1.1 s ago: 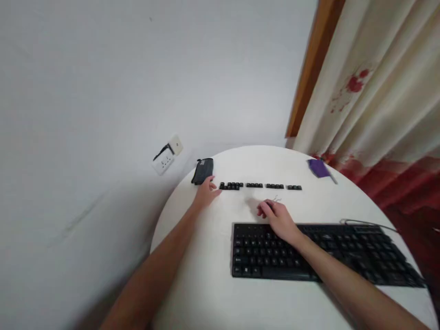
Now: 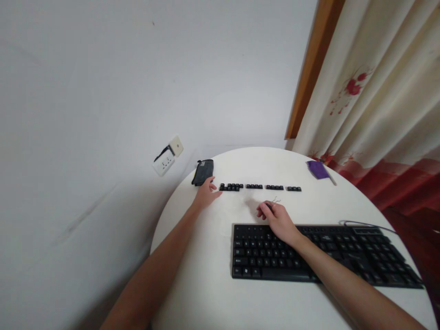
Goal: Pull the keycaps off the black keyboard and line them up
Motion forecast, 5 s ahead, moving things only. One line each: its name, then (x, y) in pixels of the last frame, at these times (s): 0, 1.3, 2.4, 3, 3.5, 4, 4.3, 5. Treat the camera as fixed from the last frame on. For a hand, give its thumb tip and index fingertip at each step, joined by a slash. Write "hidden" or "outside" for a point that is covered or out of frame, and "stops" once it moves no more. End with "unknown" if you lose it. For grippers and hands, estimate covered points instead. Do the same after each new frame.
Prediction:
wire keycap puller: (267, 204) (274, 201) (274, 219) (282, 215) (286, 210) stops
black keycap: hidden hidden hidden (266, 223) (269, 222) (271, 221) (272, 220) (244, 192)
left hand: (221, 192)/(214, 178) (245, 204)/(244, 206) (253, 221)/(255, 221) (273, 232)/(270, 224) (269, 223)/(274, 218) (268, 222)/(275, 219) (271, 226)/(274, 223) (247, 195)/(247, 193)
right hand: (260, 204)/(257, 213) (267, 197)/(262, 202) (266, 220)/(270, 231) (273, 214)/(272, 224) (277, 207)/(268, 212) (276, 208)/(268, 214) (276, 209)/(269, 216) (279, 205)/(271, 214)

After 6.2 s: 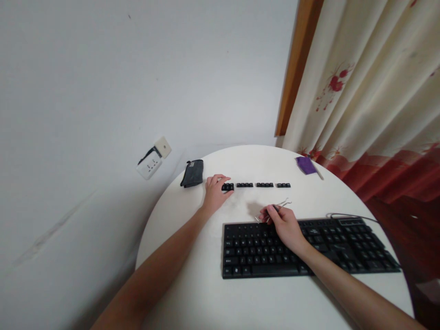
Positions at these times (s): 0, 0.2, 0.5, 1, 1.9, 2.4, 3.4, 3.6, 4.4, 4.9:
wire keycap puller: (275, 208) (275, 208) (275, 208) (274, 208) (271, 216) (268, 218) (276, 205) stops
black keycap: hidden hidden hidden hidden hidden hidden (261, 216) (255, 210) (236, 191) (236, 190)
left hand: (232, 191)/(230, 179) (232, 191)/(230, 179) (231, 191)/(230, 179) (230, 191)/(229, 178) (260, 222)/(259, 228) (260, 225)/(262, 228) (261, 220)/(267, 215) (261, 219)/(268, 215) (237, 193)/(239, 189) (237, 193)/(238, 185)
right hand: (266, 205)/(260, 213) (267, 204)/(261, 214) (266, 205)/(260, 214) (266, 205)/(260, 214) (264, 217)/(267, 225) (261, 221)/(264, 229) (268, 205)/(263, 211) (270, 204)/(262, 209) (268, 204)/(263, 212) (268, 205)/(263, 213)

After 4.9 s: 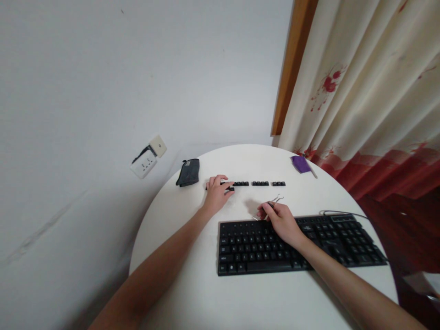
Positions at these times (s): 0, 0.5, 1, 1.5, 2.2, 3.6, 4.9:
left hand: (233, 192)/(234, 184) (232, 191)/(230, 179) (232, 190)/(229, 178) (225, 192)/(222, 176) (230, 190)/(225, 175) (266, 237)/(265, 231) (258, 217)/(263, 213)
right hand: (263, 203)/(258, 212) (263, 203)/(258, 211) (262, 204)/(258, 212) (262, 203)/(258, 212) (263, 203)/(259, 211) (261, 212)/(264, 223) (264, 202)/(258, 208)

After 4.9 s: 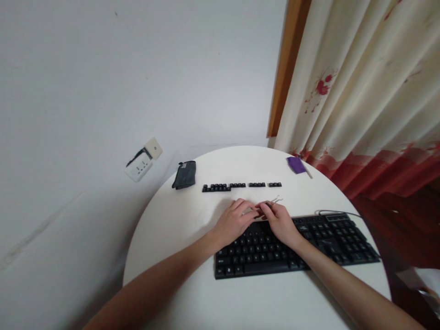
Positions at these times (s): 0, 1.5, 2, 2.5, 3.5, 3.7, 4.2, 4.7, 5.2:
wire keycap puller: (268, 204) (268, 204) (267, 204) (267, 204) (267, 204) (268, 203) (274, 210) (270, 218) (264, 214)
black keycap: (256, 214) (233, 192) stops
left hand: (255, 219)/(260, 215) (236, 193)/(236, 191) (235, 193)/(235, 182) (233, 192)/(232, 180) (232, 192)/(232, 180) (232, 191)/(232, 180) (259, 216)/(259, 221) (261, 222)/(260, 225) (253, 220)/(254, 223)
right hand: (261, 204)/(255, 210) (260, 203)/(256, 211) (260, 203)/(256, 211) (260, 204)/(255, 212) (260, 204)/(256, 213) (261, 203)/(257, 211) (266, 213)/(266, 221) (264, 221)/(272, 232) (256, 216)/(261, 228)

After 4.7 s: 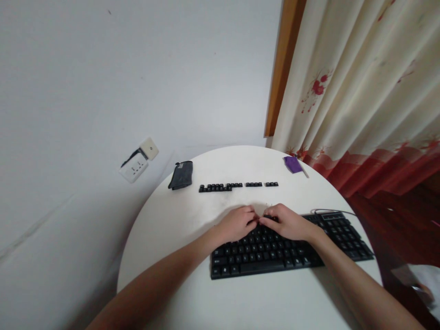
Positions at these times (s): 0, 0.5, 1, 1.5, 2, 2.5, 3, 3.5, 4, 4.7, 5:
black keyboard: (290, 243) (283, 243) stops
wire keycap puller: (266, 217) (260, 213) (259, 211) (265, 205) (268, 200) stops
black keycap: hidden hidden hidden (258, 220) (260, 214) (250, 195) (241, 179) (235, 192) stops
left hand: (258, 221)/(257, 225) (249, 220)/(250, 223) (258, 233)/(256, 225) (259, 228)/(259, 224) (257, 217)/(261, 214) (260, 224)/(261, 219) (243, 183)/(244, 179) (237, 195)/(236, 193) (236, 193)/(238, 179) stops
right hand: (260, 221)/(268, 232) (253, 216)/(258, 228) (252, 214)/(253, 222) (258, 204)/(260, 217) (261, 199)/(256, 205) (261, 200)/(259, 211) (260, 200)/(255, 206) stops

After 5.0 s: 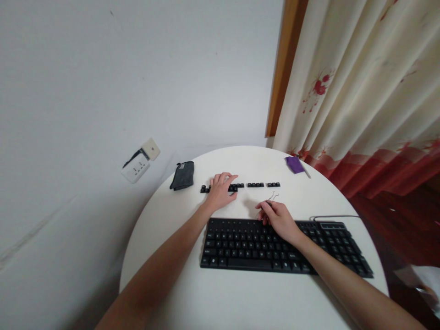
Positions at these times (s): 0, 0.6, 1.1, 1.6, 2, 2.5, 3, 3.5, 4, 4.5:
wire keycap puller: (268, 202) (268, 202) (276, 196) (271, 212) (271, 217) (267, 213) (277, 196) stops
black keycap: hidden hidden hidden hidden hidden hidden (265, 212) (264, 210) (265, 213) (255, 196)
left hand: (235, 192)/(238, 177) (235, 191)/(237, 176) (245, 199)/(251, 201) (261, 214)/(262, 220) (257, 212)/(265, 217) (257, 211)/(263, 215) (265, 210)/(265, 210) (262, 214)/(265, 207) (265, 217)/(269, 214) (258, 202)/(258, 196)
right hand: (261, 202)/(256, 209) (260, 202)/(255, 210) (268, 196)/(262, 202) (265, 216)/(265, 224) (264, 222)/(264, 229) (260, 216)/(264, 225) (270, 194)/(269, 206) (267, 197)/(266, 207) (266, 199)/(266, 209) (269, 195)/(267, 205)

